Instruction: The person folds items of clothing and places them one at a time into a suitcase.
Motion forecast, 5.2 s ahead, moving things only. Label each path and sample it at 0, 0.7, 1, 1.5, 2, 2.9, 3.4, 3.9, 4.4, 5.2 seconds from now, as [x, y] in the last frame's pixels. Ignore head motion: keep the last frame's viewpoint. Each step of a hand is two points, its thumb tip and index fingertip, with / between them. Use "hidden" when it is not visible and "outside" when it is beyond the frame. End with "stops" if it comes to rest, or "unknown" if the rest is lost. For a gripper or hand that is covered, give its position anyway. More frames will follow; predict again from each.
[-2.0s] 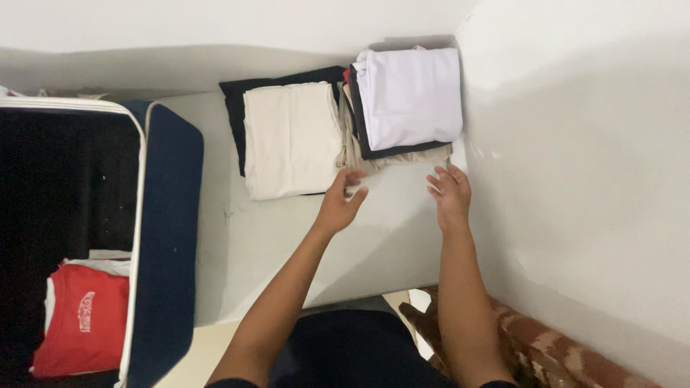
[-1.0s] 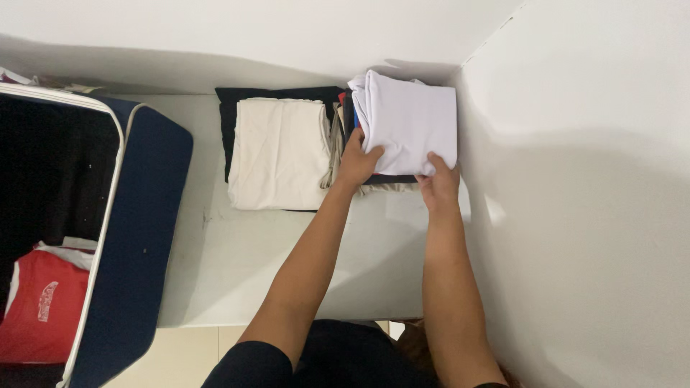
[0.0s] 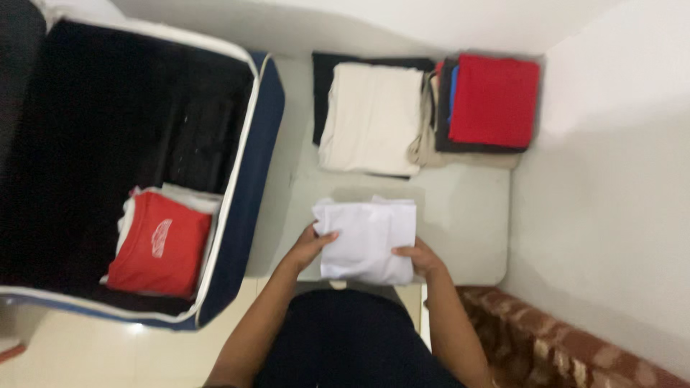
folded lavender-white shirt: [367, 240] [354, 237] [352, 231] [354, 231] [356, 231] [355, 238] [241, 214] [168, 249] [178, 248] [187, 249]
left hand: [340, 233]/[334, 218] [330, 232]/[323, 211] [323, 225]/[303, 204] [348, 248]/[344, 220] [352, 268]/[351, 241] [334, 231]/[321, 221] [188, 250]/[129, 229] [138, 290]/[79, 273] [138, 276]/[122, 242] [190, 285]/[177, 221]
right hand: [394, 251]/[388, 230] [380, 239]/[381, 226] [376, 231]/[396, 212] [354, 243]/[361, 215] [355, 264]/[357, 239] [377, 239]/[380, 232] [281, 190]/[287, 160] [158, 220]/[161, 197] [173, 224]/[166, 208] [191, 219]/[188, 189]

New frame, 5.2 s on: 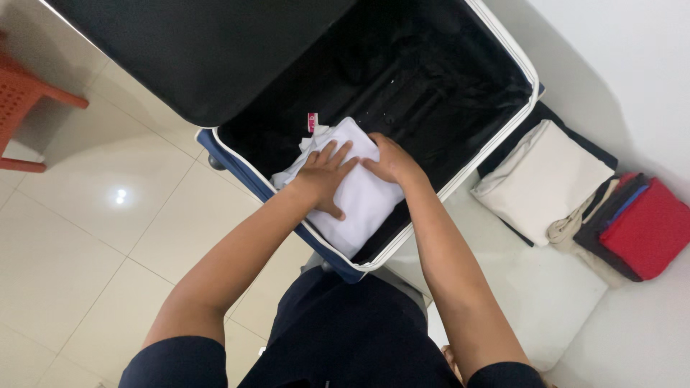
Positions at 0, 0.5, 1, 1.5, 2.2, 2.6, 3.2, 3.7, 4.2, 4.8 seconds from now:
folded lavender-white shirt: [347, 186] [343, 188] [358, 181] stops
folded plain red shirt: [649, 228] [649, 228] [649, 228] [649, 228] [649, 228] [639, 233] [638, 238] [584, 252] [525, 281] [494, 276]
left hand: [336, 221]/[357, 157] [329, 230]/[375, 170] [351, 225]/[390, 165] [392, 212]/[397, 173] [553, 284]/[558, 270] [609, 255]/[602, 232] [624, 241]/[613, 236] [567, 253]/[573, 244] [541, 262]/[528, 247] [501, 248]/[486, 223]
right hand: [362, 162]/[372, 133] [428, 192]/[435, 173] [465, 281]/[469, 273] [551, 291]/[567, 284] [645, 257]/[683, 257] [665, 266]/outside [669, 276]/[667, 277] [627, 283]/[611, 272] [581, 319]/[567, 282] [528, 287]/[529, 263]

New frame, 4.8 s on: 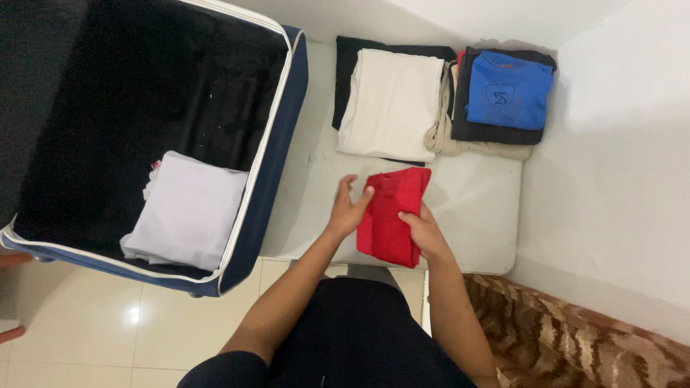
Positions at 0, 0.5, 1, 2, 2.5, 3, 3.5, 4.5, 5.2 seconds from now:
folded plain red shirt: [392, 216] [374, 209] [370, 218] [386, 207] [370, 210] [372, 210] [371, 209] [372, 198] [373, 203]
left hand: [369, 190]/[354, 175] [344, 208]/[359, 199] [346, 194]/[347, 198] [353, 200]/[366, 196] [339, 224]/[328, 203] [351, 194]/[340, 190] [343, 186]/[339, 182] [352, 166]/[351, 160] [351, 170]/[339, 171]
right hand: [399, 211]/[396, 189] [412, 198]/[395, 196] [392, 214]/[391, 206] [389, 220]/[399, 195] [401, 212]/[418, 200] [400, 204]/[399, 195] [399, 197]/[400, 195] [408, 178]/[412, 171] [410, 184]/[422, 181]

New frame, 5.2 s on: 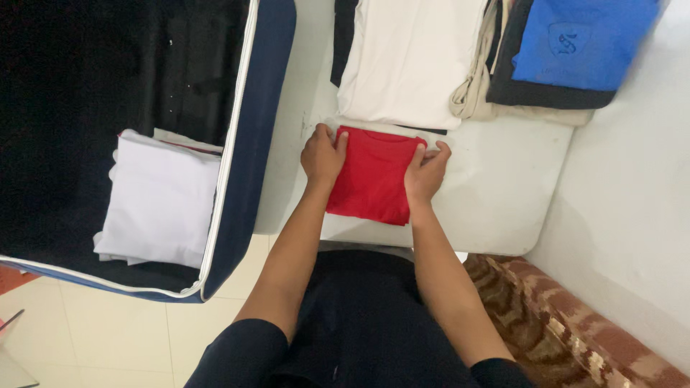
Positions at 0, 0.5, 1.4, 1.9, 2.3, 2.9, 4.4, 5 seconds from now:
folded plain red shirt: [374, 175] [371, 185] [135, 237] [139, 220] [137, 213] [147, 219] [127, 205] [127, 205]
left hand: [346, 134]/[331, 136] [348, 181]/[337, 172] [107, 282]/[109, 253] [97, 272]/[50, 257] [109, 263]/[53, 244] [166, 269]/[156, 193] [483, 135]/[482, 111] [529, 78]/[510, 47]
right hand: [420, 148]/[436, 143] [392, 187]/[395, 181] [119, 230]/[87, 179] [131, 192]/[133, 172] [126, 175]/[116, 146] [154, 162]/[150, 142] [571, 146]/[588, 129] [587, 84]/[603, 75]

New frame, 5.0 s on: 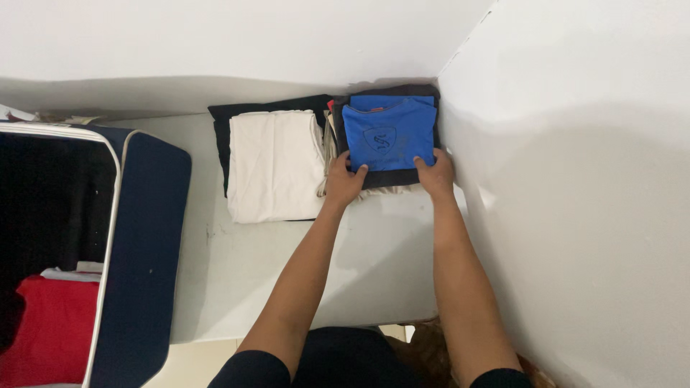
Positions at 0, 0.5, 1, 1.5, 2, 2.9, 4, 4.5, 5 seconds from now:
folded blue shirt with logo: [390, 134] [393, 135] [380, 182] [327, 241] [272, 294] [265, 285] [266, 281] [260, 281] [259, 282]
left hand: [365, 167]/[348, 151] [364, 161]/[354, 159] [347, 201]/[336, 197] [289, 250]/[299, 246] [233, 294]/[241, 291] [229, 292]/[225, 288] [230, 280]/[223, 276] [261, 316]/[250, 292] [251, 311]/[237, 292]
right hand: [416, 161]/[429, 152] [418, 163]/[423, 161] [405, 208]/[405, 196] [347, 261]/[346, 230] [296, 292]/[298, 278] [290, 279]/[299, 276] [294, 263]/[304, 255] [275, 302]/[272, 279] [285, 289]/[285, 269]

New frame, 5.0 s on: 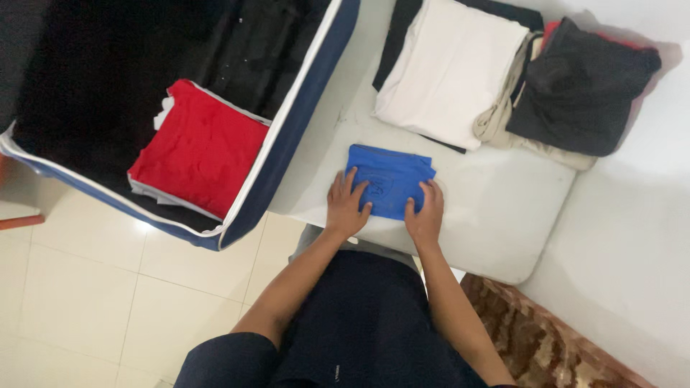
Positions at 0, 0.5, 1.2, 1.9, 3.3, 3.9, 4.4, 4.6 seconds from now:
folded blue shirt with logo: [389, 181] [391, 198] [210, 148] [215, 160] [198, 151] [209, 150] stops
left hand: [370, 204]/[365, 181] [370, 191]/[359, 182] [131, 185]/[114, 168] [166, 189]/[121, 148] [237, 179]/[245, 133] [492, 165]/[490, 146] [552, 123]/[536, 121] [575, 110]/[555, 113]
right hand: [410, 199]/[422, 181] [407, 197]/[408, 188] [211, 123]/[207, 101] [211, 134]/[210, 104] [307, 140]/[302, 124] [587, 160]/[590, 157] [610, 135]/[600, 140] [636, 137]/[625, 138]

